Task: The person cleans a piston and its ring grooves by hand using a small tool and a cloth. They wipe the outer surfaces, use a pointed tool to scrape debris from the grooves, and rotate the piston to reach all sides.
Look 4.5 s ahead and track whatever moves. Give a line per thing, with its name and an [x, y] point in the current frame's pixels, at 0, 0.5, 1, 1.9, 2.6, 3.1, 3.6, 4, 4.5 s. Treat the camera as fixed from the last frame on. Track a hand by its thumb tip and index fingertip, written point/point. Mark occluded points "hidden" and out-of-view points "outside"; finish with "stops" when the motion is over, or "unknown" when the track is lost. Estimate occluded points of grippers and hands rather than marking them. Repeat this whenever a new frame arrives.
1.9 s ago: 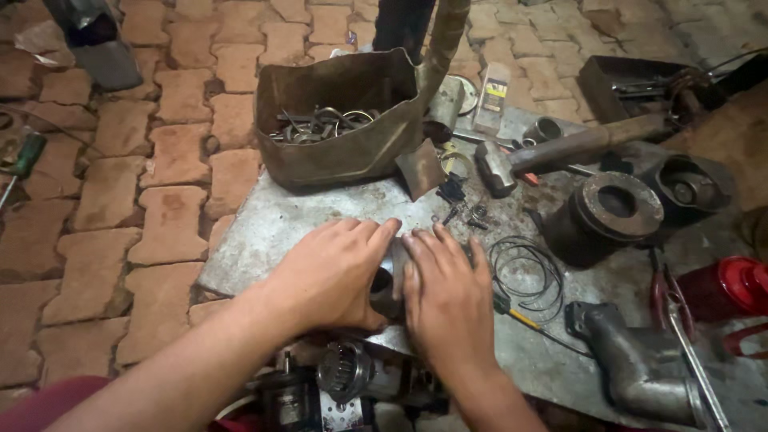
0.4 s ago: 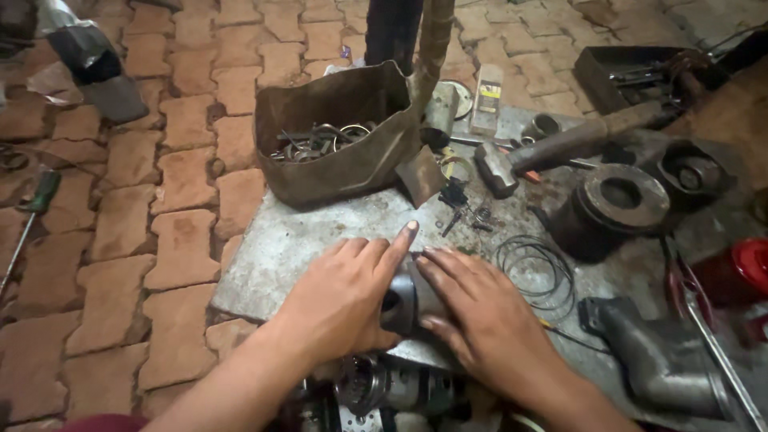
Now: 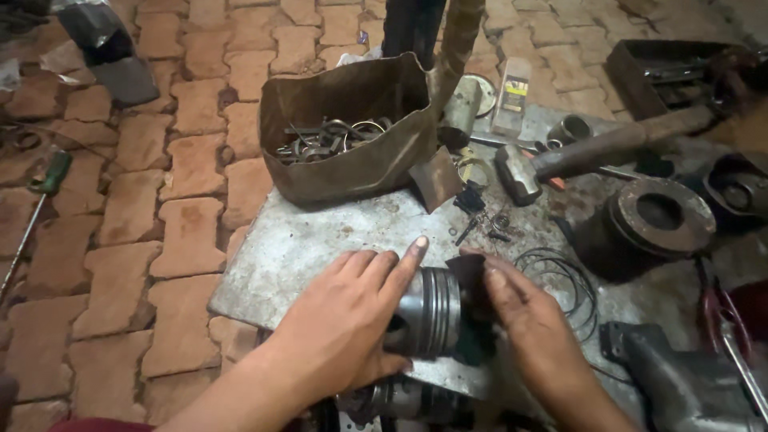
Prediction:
shiny grooved piston: [420, 312] [411, 328] [413, 321] [428, 298] [422, 291] stops
dark piece of sandpaper: [470, 283] [443, 296] [472, 300] [482, 314] [466, 303] [470, 320] [487, 319] [482, 337] [490, 337]
left hand: [403, 373]/[416, 241] [398, 378]/[396, 286] [409, 374]/[400, 281] [440, 352]/[409, 251] [430, 346]/[400, 249] [431, 342]/[400, 254] [431, 342]/[397, 251] [430, 339]/[398, 245] [426, 336]/[399, 243]
right hand: [493, 273]/[468, 257] [464, 308]/[453, 310] [462, 325]/[473, 305] [482, 325]/[496, 297] [458, 328]/[473, 308] [447, 329]/[466, 295] [471, 322]/[491, 304] [475, 358]/[493, 313] [547, 354]/[555, 339]

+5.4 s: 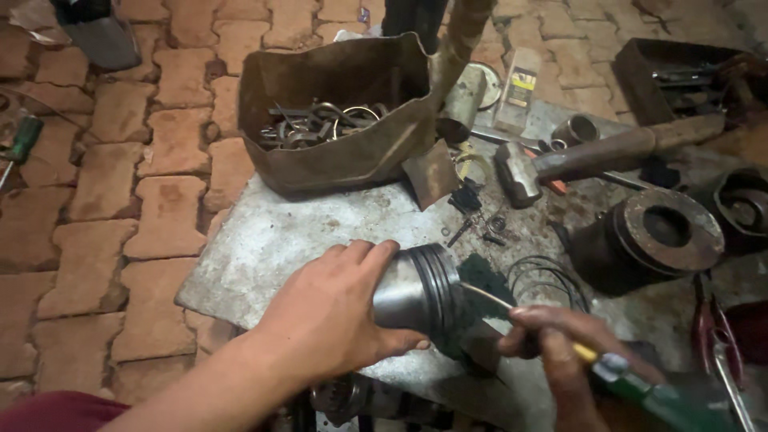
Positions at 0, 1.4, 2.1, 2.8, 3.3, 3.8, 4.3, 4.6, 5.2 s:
green and yellow screwdriver: [583, 353] [467, 409] [510, 389] [496, 384] [535, 388] [537, 346] [515, 346] stops
left hand: [418, 347]/[393, 243] [417, 342]/[389, 243] [418, 345]/[391, 246] [422, 339]/[397, 243] [425, 337]/[394, 243] [425, 328]/[396, 235] [424, 328]/[397, 234] [427, 331]/[395, 235] [427, 334]/[385, 241]
right hand: [561, 336]/[539, 324] [460, 398]/[450, 374] [486, 372]/[458, 346] [486, 368]/[462, 341] [499, 360]/[472, 346] [545, 375]/[558, 366] [586, 341]/[593, 304] [562, 369]/[565, 346] [572, 353]/[574, 316]

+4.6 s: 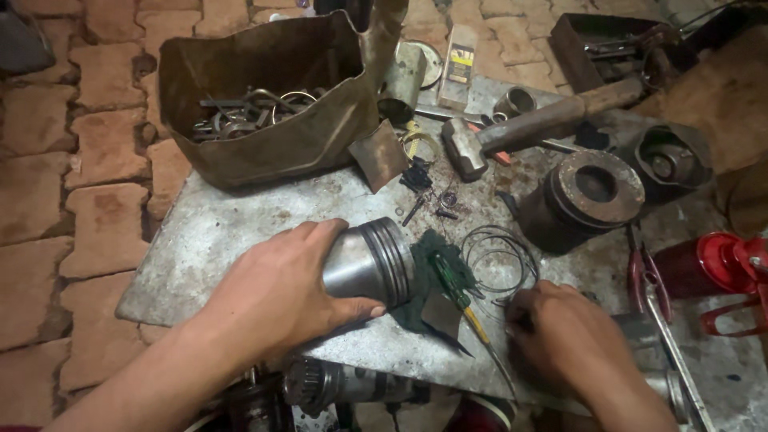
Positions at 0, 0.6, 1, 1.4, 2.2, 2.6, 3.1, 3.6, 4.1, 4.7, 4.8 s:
thick metal piston ring: [500, 264] [499, 253] [506, 255] [513, 252] [487, 244] [504, 259] [509, 281] [507, 288] [509, 291] [543, 282] [550, 288]
thin wire-like piston ring: [497, 257] [493, 247] [496, 247] [492, 236] [472, 214] stops
dark piston ring: [498, 259] [496, 252] [504, 257] [504, 255] [487, 251] [491, 250] [504, 281] [501, 290] [503, 298] [532, 282] [508, 274]
thin dark piston ring: [502, 264] [499, 257] [507, 260] [508, 260] [490, 254] [503, 289] [507, 288] [497, 307] stops
right hand: [514, 334]/[515, 313] [522, 318]/[522, 284] [542, 316]/[537, 289] [547, 295]/[549, 264] [516, 307]/[501, 266] [562, 269]/[571, 257] [554, 279]/[565, 263] [560, 264]/[568, 261] [527, 268]/[529, 279] [573, 249]/[574, 254] [572, 246]/[571, 252]

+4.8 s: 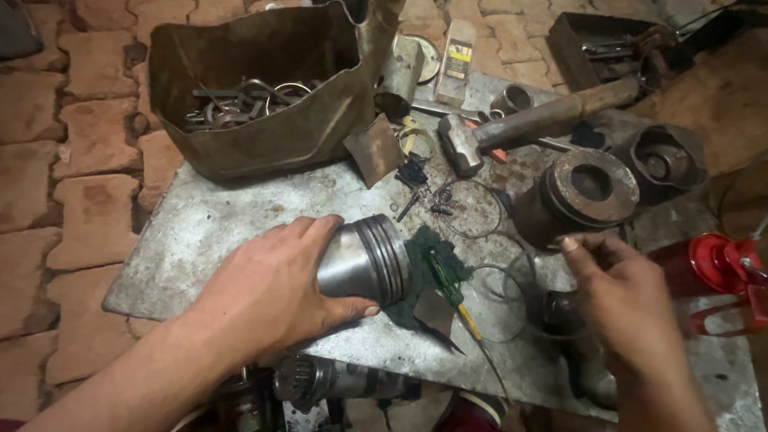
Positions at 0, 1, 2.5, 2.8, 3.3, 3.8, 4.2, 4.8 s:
thick metal piston ring: [546, 288] [455, 286] [390, 283] [403, 308] [397, 315] [419, 326] [415, 343] [403, 345]
dark piston ring: [504, 274] hidden [489, 264] stops
left hand: [364, 313]/[334, 222] [361, 316]/[332, 222] [369, 321]/[324, 237] [372, 319]/[325, 229] [370, 321]/[324, 223] [368, 317]/[326, 224] [369, 312]/[320, 233] [365, 310]/[320, 232]
right hand: [568, 246]/[567, 252] [455, 261]/[457, 245] [410, 259]/[417, 245] [414, 286]/[421, 271] [410, 295]/[413, 276] [420, 317]/[436, 306] [425, 352]/[439, 333] [413, 315]/[417, 291]

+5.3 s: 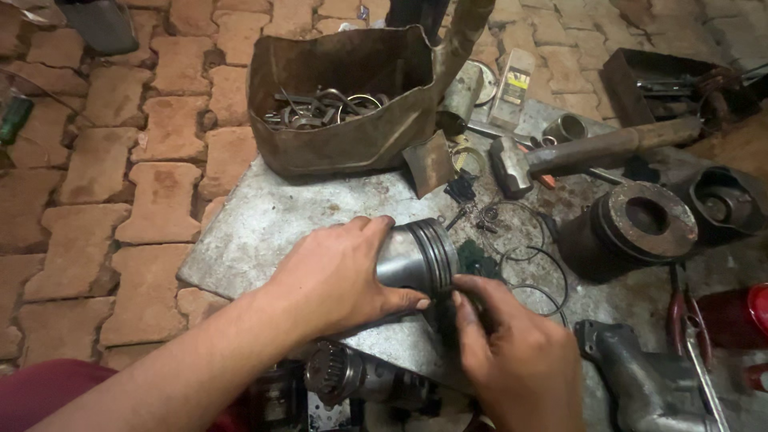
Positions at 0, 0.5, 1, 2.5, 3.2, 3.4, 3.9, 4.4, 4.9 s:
shiny grooved piston: [413, 257] [412, 260] [413, 273] [411, 269] [420, 279] [417, 285] [419, 292] [420, 302] [421, 295]
thick metal piston ring: [446, 326] [436, 314] [442, 312] [439, 331] [440, 326] [439, 316] [475, 329] [469, 328] [440, 302]
left hand: [421, 310]/[378, 238] [419, 314]/[380, 234] [414, 330]/[384, 248] [412, 322]/[372, 243] [411, 339]/[385, 262] [407, 351]/[390, 249] [438, 352]/[392, 266] [452, 383]/[403, 251] [450, 341]/[400, 241]
right hand: [457, 300]/[461, 273] [441, 294]/[444, 268] [436, 291]/[441, 277] [447, 320]/[451, 302] [445, 310]/[446, 285] [437, 288]/[442, 270] [428, 255]/[445, 228] [455, 221]/[443, 231] [443, 332]/[429, 238]

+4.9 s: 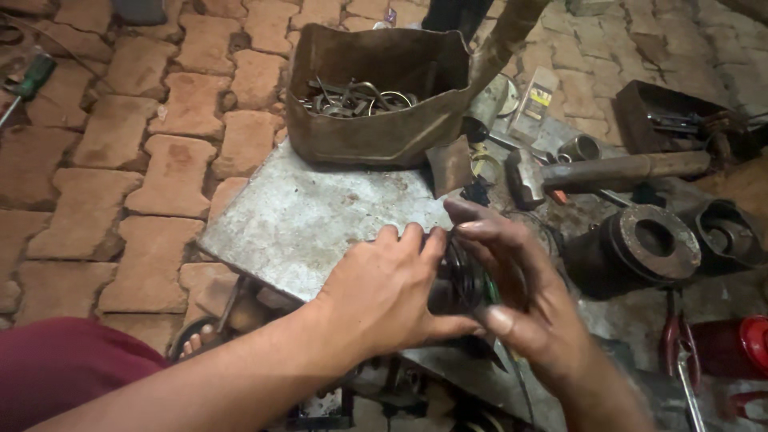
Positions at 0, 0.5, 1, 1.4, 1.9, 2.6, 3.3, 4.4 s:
shiny grooved piston: [446, 283] [439, 293] [435, 292] [433, 294] [438, 298] stops
thick metal piston ring: [478, 286] [482, 312] [471, 315] [467, 310] [487, 242] [482, 276] [470, 279] [489, 239]
left hand: [471, 330]/[429, 230] [423, 344]/[441, 245] [411, 340]/[440, 241] [394, 337]/[441, 232] [385, 314]/[426, 250] [387, 325]/[429, 252] [392, 321]/[437, 246] [386, 318]/[441, 246]
right hand: [482, 313]/[469, 225] [435, 371]/[485, 259] [420, 383]/[491, 248] [418, 375]/[481, 229] [436, 290]/[485, 165] [435, 342]/[494, 200] [426, 330]/[482, 206] [458, 274]/[497, 183]

